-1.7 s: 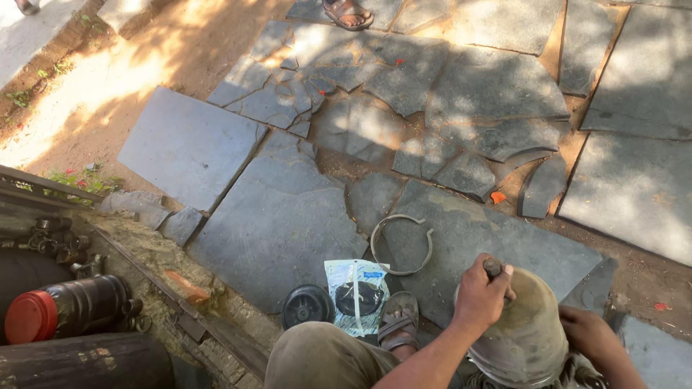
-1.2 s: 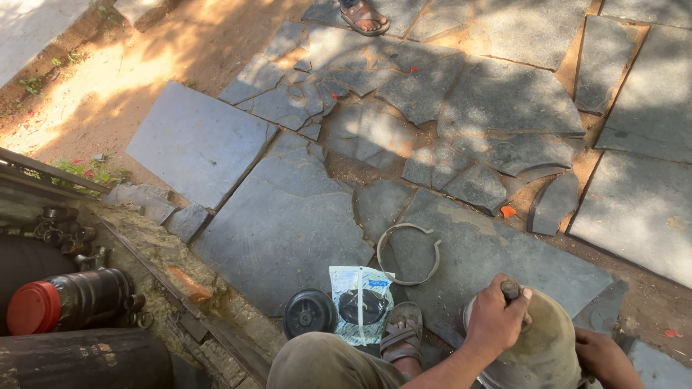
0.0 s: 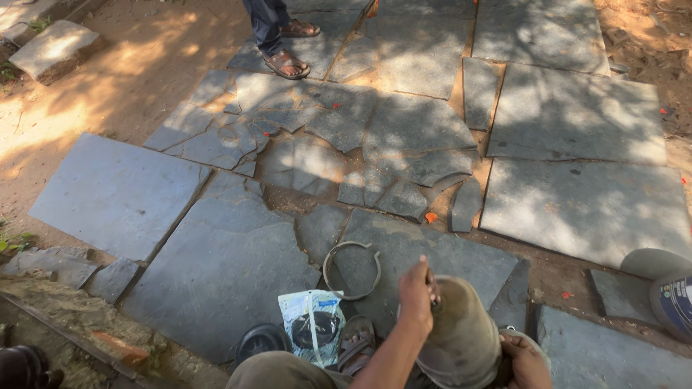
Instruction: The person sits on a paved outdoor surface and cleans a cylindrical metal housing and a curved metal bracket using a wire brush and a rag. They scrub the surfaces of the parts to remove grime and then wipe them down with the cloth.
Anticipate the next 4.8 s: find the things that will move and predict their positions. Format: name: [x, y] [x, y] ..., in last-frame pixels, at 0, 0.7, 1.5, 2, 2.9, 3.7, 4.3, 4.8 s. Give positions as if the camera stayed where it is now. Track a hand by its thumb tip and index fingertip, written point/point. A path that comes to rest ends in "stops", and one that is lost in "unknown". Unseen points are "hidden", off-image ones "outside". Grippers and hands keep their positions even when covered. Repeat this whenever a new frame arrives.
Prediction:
cylindrical metal housing: [458, 333] [443, 317] [437, 321] [441, 324] [426, 291] [425, 300] [441, 313] [445, 327]
dark olive rag: [456, 378] [456, 378] [456, 378] [456, 378] [456, 378] [456, 378] [456, 378] [482, 385]
left hand: [423, 258]/[427, 280] [381, 264]/[386, 277] [375, 266]/[381, 280] [385, 264]/[387, 280] [374, 247]/[377, 258] [365, 248]/[368, 260] [388, 252]/[388, 266] [394, 257]/[393, 273]
right hand: [501, 331]/[496, 329] [484, 342]/[491, 340] [476, 337]/[483, 337] [496, 303]/[505, 301] [486, 311]/[481, 295] [484, 319]/[476, 309] [503, 325]/[492, 313] [500, 330]/[498, 317]

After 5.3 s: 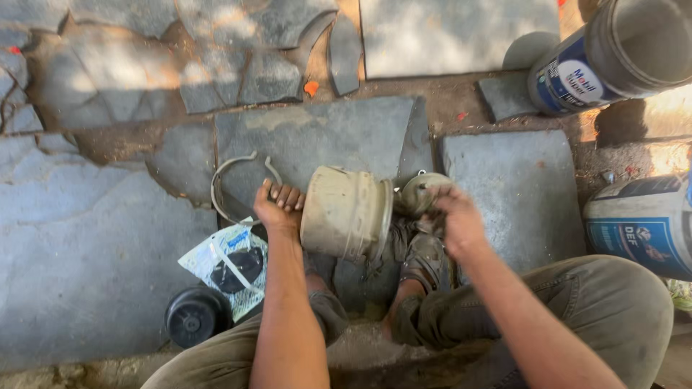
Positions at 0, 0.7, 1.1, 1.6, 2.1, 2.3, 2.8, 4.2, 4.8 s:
cylindrical metal housing: [346, 214] [351, 204] [364, 250] outside outside outside [266, 341] outside outside
dark olive rag: [404, 221] [379, 275] hidden hidden hidden hidden hidden [426, 357] [395, 365]
left hand: [265, 180]/[272, 196] [189, 182]/[215, 218] [140, 269]/[182, 307] outside outside outside outside outside outside/[308, 310]
right hand: [433, 194]/[429, 188] [387, 261]/[388, 217] [405, 292]/[399, 277] outside [347, 382]/[332, 382] outside [350, 321]/[337, 317] [454, 378]/[453, 357] outside/[413, 342]

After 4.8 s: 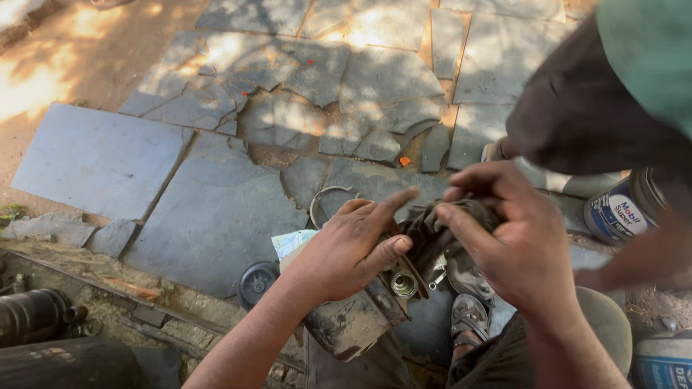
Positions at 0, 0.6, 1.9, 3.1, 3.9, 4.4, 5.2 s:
cylindrical metal housing: [351, 303] [336, 284] [343, 301] [351, 294] [334, 251] [363, 242] [361, 251]
dark olive rag: [441, 229] [363, 207] [383, 252] [471, 287] [401, 257] [434, 319] [434, 319]
left hand: [409, 240]/[406, 189] [356, 203]/[357, 204] [365, 211]/[361, 170] [382, 195]/[381, 191] [362, 270]/[329, 195] [373, 278]/[336, 199] [419, 267]/[377, 194]
right hand: [439, 209]/[455, 181] [383, 231]/[375, 208] [413, 319]/[412, 296] [503, 277]/[498, 273] [338, 320]/[375, 269] [448, 299]/[459, 294] [518, 214]/[522, 208]

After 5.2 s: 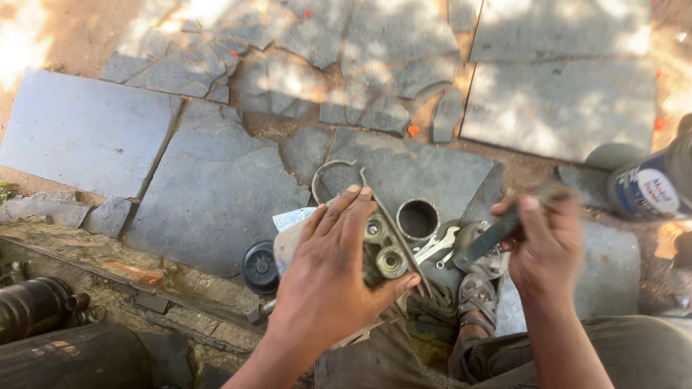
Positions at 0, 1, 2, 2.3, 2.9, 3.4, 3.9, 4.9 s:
cylindrical metal housing: [346, 265] [342, 271] [353, 267] [351, 272] [355, 271] [365, 275] [368, 272] [375, 277]
flat metal scraper blade: [506, 225] [546, 190] [390, 155] [400, 155] [454, 313] [425, 269] [428, 265] [452, 298]
left hand: [412, 280]/[363, 196] [429, 319]/[389, 230] [429, 294]/[374, 188] [423, 292]/[370, 187] [427, 299]/[370, 193] [423, 284]/[370, 193] [425, 281]/[376, 190] [437, 290]/[381, 197]
right hand: [531, 200]/[535, 194] [485, 225]/[466, 212] [392, 197]/[410, 194] [394, 197]/[408, 197] [497, 333]/[480, 280] [457, 340]/[460, 293] [463, 340]/[458, 277] [470, 343]/[480, 314]

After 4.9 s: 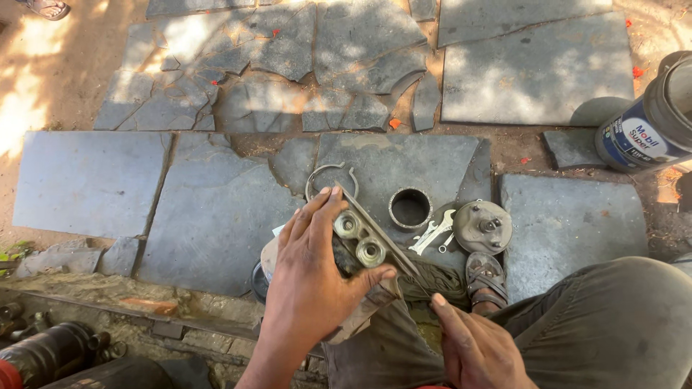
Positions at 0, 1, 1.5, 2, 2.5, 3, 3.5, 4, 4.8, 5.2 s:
cylindrical metal housing: [335, 268] [331, 280] [330, 281] [331, 279] [328, 282] [308, 292] [304, 300] [308, 305] [306, 302] [296, 306]
flat metal scraper blade: [419, 283] [387, 268] [388, 263] [420, 274] [409, 294] [483, 298] [455, 312] [384, 293] [402, 314] [494, 315]
left hand: [393, 273]/[333, 197] [397, 309]/[337, 229] [409, 312]/[359, 270] [411, 312]/[365, 263] [387, 311]/[326, 257] [351, 321]/[326, 301] [374, 341]/[321, 299] [392, 341]/[351, 313] [387, 354]/[341, 314] [373, 352]/[318, 314]
right hand: [444, 324]/[442, 293] [441, 342]/[416, 286] [444, 328]/[416, 283] [457, 328]/[448, 292] [442, 338]/[430, 305] [423, 321]/[409, 294] [431, 323]/[415, 298] [435, 344]/[417, 323] [437, 348]/[421, 328] [508, 357]/[502, 330]

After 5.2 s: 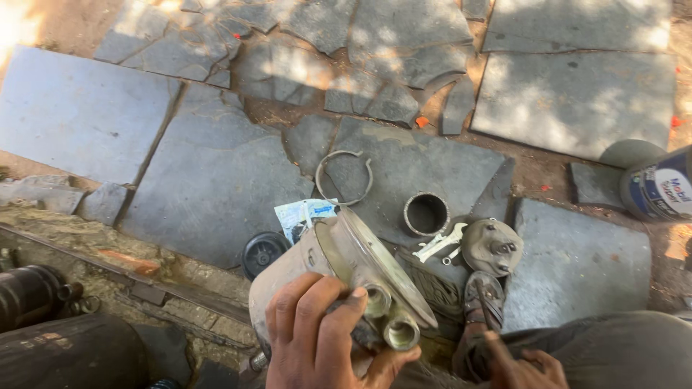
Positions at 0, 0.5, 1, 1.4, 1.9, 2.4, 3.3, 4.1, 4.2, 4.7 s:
cylindrical metal housing: [333, 287] [333, 300] [331, 293] [333, 296] [332, 303] [321, 293] [290, 293] [299, 279] [299, 279] [296, 266]
flat metal scraper blade: [487, 319] [496, 317] [429, 292] [443, 302] [440, 312] [580, 330] [508, 281] [497, 274] [478, 221] [323, 125]
left hand: [415, 350]/[357, 300] [398, 337]/[383, 318] [412, 327]/[400, 318] [410, 332]/[396, 304] [416, 340]/[409, 315] [408, 344]/[383, 319] [370, 343]/[322, 307] [368, 283]/[314, 211] [366, 279]/[314, 210] [368, 285]/[318, 215]
right hand: [492, 360]/[493, 334] [500, 338]/[510, 312] [469, 328]/[476, 304] [461, 346]/[467, 323] [462, 357]/[465, 327] [623, 357]/[623, 346] [523, 271]/[523, 271] [478, 249]/[459, 192] [482, 235]/[460, 122] [314, 159]/[293, 76]

